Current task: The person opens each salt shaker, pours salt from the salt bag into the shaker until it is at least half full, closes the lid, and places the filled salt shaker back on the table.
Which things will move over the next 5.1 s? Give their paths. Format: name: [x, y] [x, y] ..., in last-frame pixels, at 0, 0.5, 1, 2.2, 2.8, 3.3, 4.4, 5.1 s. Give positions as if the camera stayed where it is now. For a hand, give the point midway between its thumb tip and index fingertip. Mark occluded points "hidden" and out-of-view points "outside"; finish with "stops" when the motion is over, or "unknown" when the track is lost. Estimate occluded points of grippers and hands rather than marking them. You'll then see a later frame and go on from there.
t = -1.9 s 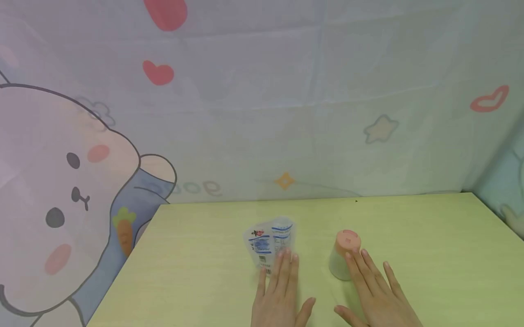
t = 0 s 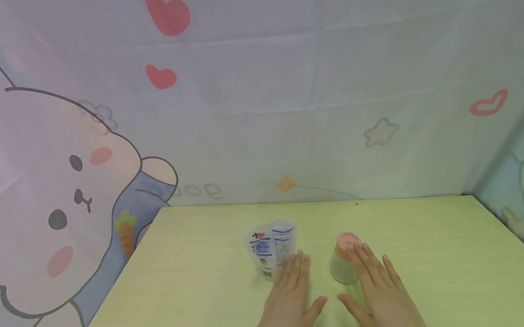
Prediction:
right hand: [335, 263] [338, 260] [338, 257] [340, 248] [341, 246] [343, 243] [344, 238] [340, 236]

